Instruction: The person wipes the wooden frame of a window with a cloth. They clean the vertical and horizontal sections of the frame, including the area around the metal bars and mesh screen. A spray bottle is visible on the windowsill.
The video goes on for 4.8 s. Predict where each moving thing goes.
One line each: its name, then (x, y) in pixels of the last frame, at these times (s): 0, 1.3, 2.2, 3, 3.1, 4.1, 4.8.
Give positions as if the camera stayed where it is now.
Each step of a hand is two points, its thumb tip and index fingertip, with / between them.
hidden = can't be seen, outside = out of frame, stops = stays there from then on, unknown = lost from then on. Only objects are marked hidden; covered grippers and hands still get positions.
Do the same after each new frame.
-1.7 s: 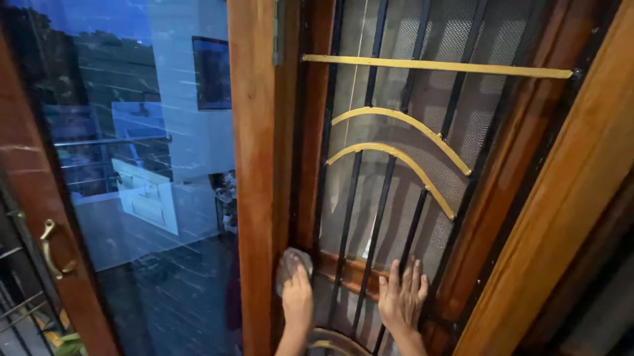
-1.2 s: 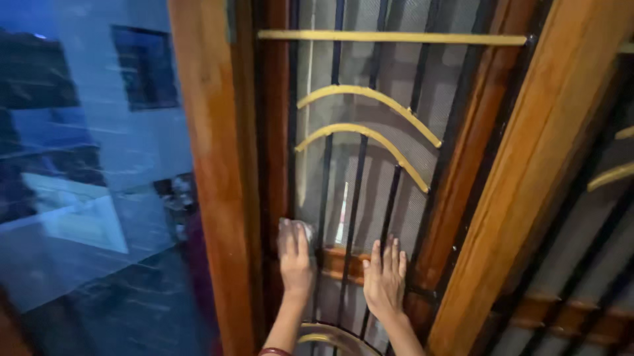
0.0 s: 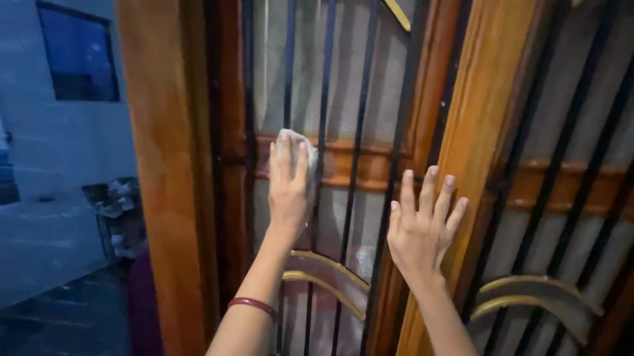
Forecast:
light grey cleaning cloth: (296, 153) (323, 158) (351, 161) (390, 156) (387, 164) (436, 162) (417, 226)
left hand: (301, 169)/(304, 140) (322, 180)/(328, 154) (359, 175)/(365, 151) (401, 182)/(407, 158) (409, 182)/(406, 157) (426, 184)/(447, 151) (406, 253)/(429, 227)
right hand: (397, 202)/(411, 171) (419, 198)/(417, 175) (429, 205)/(441, 182) (432, 211)/(437, 185) (432, 211)/(439, 185) (474, 224)/(511, 205) (481, 237)/(522, 213)

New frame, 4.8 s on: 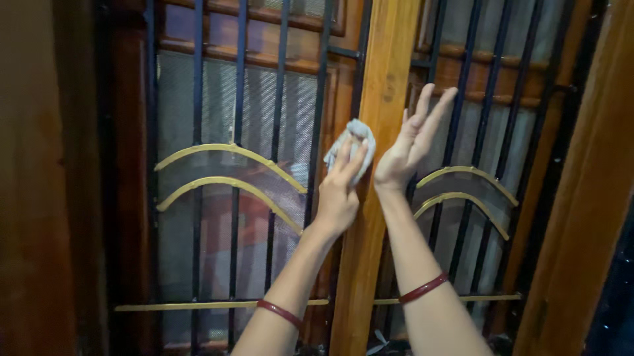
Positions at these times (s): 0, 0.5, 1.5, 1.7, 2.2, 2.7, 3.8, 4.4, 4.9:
light grey cleaning cloth: (354, 146) (345, 195) (341, 195) (339, 223) (342, 183) (335, 252) (337, 274) (333, 325) outside
left hand: (345, 185)/(367, 142) (321, 225)/(345, 185) (341, 229)/(359, 190) (325, 252)/(351, 213) (364, 208)/(357, 173) (352, 281)/(351, 250) (339, 298)/(345, 267) outside/(337, 326) outside
right hand: (422, 117)/(456, 90) (414, 127)/(440, 98) (390, 178)/(411, 148) (391, 177)/(409, 148) (390, 182)/(412, 154) (392, 185)/(413, 156) (392, 187)/(415, 157) (390, 186)/(414, 158) (383, 186)/(403, 159)

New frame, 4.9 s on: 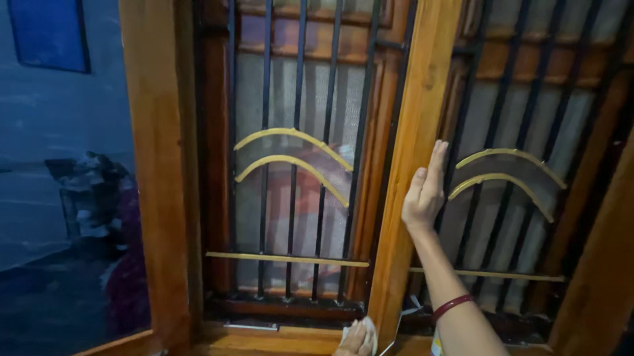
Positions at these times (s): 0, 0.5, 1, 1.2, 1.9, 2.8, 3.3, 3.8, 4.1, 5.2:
light grey cleaning cloth: (363, 335) (357, 133) (362, 124) (363, 132) (357, 171) (363, 182) (358, 208) (350, 241) (351, 241) (273, 150)
left hand: (373, 335)/(371, 323) (358, 161)/(371, 130) (369, 142)/(379, 119) (371, 150)/(377, 128) (368, 196)/(369, 179) (368, 192)/(374, 170) (364, 224)/(368, 205) (360, 257)/(360, 247) (354, 254)/(357, 236) (288, 162)/(286, 143)
right hand: (424, 167)/(445, 143) (425, 166)/(444, 140) (425, 167)/(447, 141) (425, 167)/(448, 141) (427, 166)/(446, 142) (426, 169)/(446, 145) (423, 168)/(443, 144) (421, 168)/(439, 143) (397, 173)/(406, 145) (327, 212)/(354, 188)

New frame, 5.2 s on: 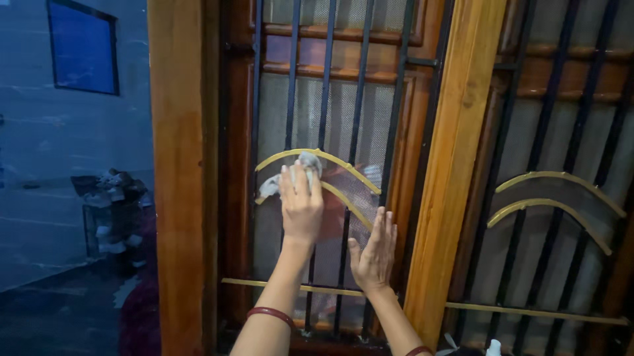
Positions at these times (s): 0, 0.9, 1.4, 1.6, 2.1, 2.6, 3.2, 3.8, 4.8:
light grey cleaning cloth: (296, 174) (302, 171) (280, 150) (337, 154) (367, 186) (330, 160) (256, 146) (250, 192) (251, 133)
left hand: (311, 186)/(310, 167) (302, 193)/(305, 179) (294, 168)/(295, 142) (348, 172)/(354, 154) (375, 204)/(379, 190) (333, 194)/(335, 169) (252, 179)/(271, 144) (252, 226)/(265, 192) (273, 165)/(276, 137)

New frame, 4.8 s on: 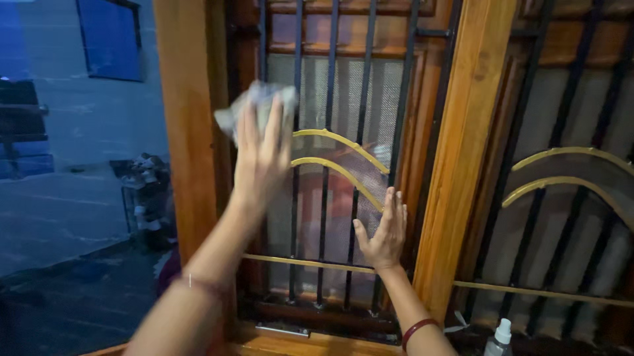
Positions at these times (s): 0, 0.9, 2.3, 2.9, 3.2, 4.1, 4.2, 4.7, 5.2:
light grey cleaning cloth: (259, 109) (229, 171) (234, 199) (237, 266) (253, 197) (252, 251) (267, 237) (310, 228) (308, 247)
left hand: (281, 141)/(283, 112) (241, 199)/(237, 185) (241, 212)/(241, 188) (253, 269)/(246, 250) (257, 218)/(250, 191) (256, 266)/(256, 253) (261, 245)/(257, 227) (303, 238)/(302, 211) (305, 260)/(300, 251)
right hand: (358, 219)/(391, 194) (357, 221)/(388, 195) (359, 221)/(383, 196) (358, 220)/(382, 194) (358, 221)/(382, 194) (358, 222)/(380, 194) (356, 223)/(380, 193) (343, 302)/(357, 267) (338, 329)/(355, 297)

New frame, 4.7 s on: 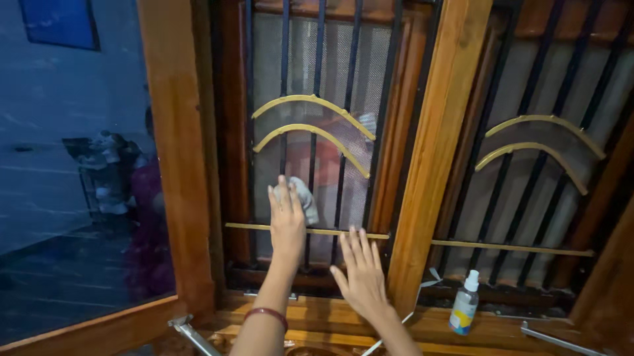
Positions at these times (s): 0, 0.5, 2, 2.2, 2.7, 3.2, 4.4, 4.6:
light grey cleaning cloth: (298, 199) (297, 218) (333, 226) (362, 231) (303, 229) (275, 247) (252, 259) (256, 264)
left hand: (291, 208)/(289, 182) (293, 231)/(289, 222) (347, 240)/(342, 225) (361, 250)/(371, 228) (311, 242)/(308, 222) (278, 267)/(285, 247) (258, 272)/(259, 244) (257, 279)/(260, 256)
right hand: (333, 267)/(345, 234) (327, 293)/(342, 262) (341, 294)/(369, 262) (341, 294)/(369, 261) (340, 294)/(370, 263) (338, 292)/(364, 262) stops

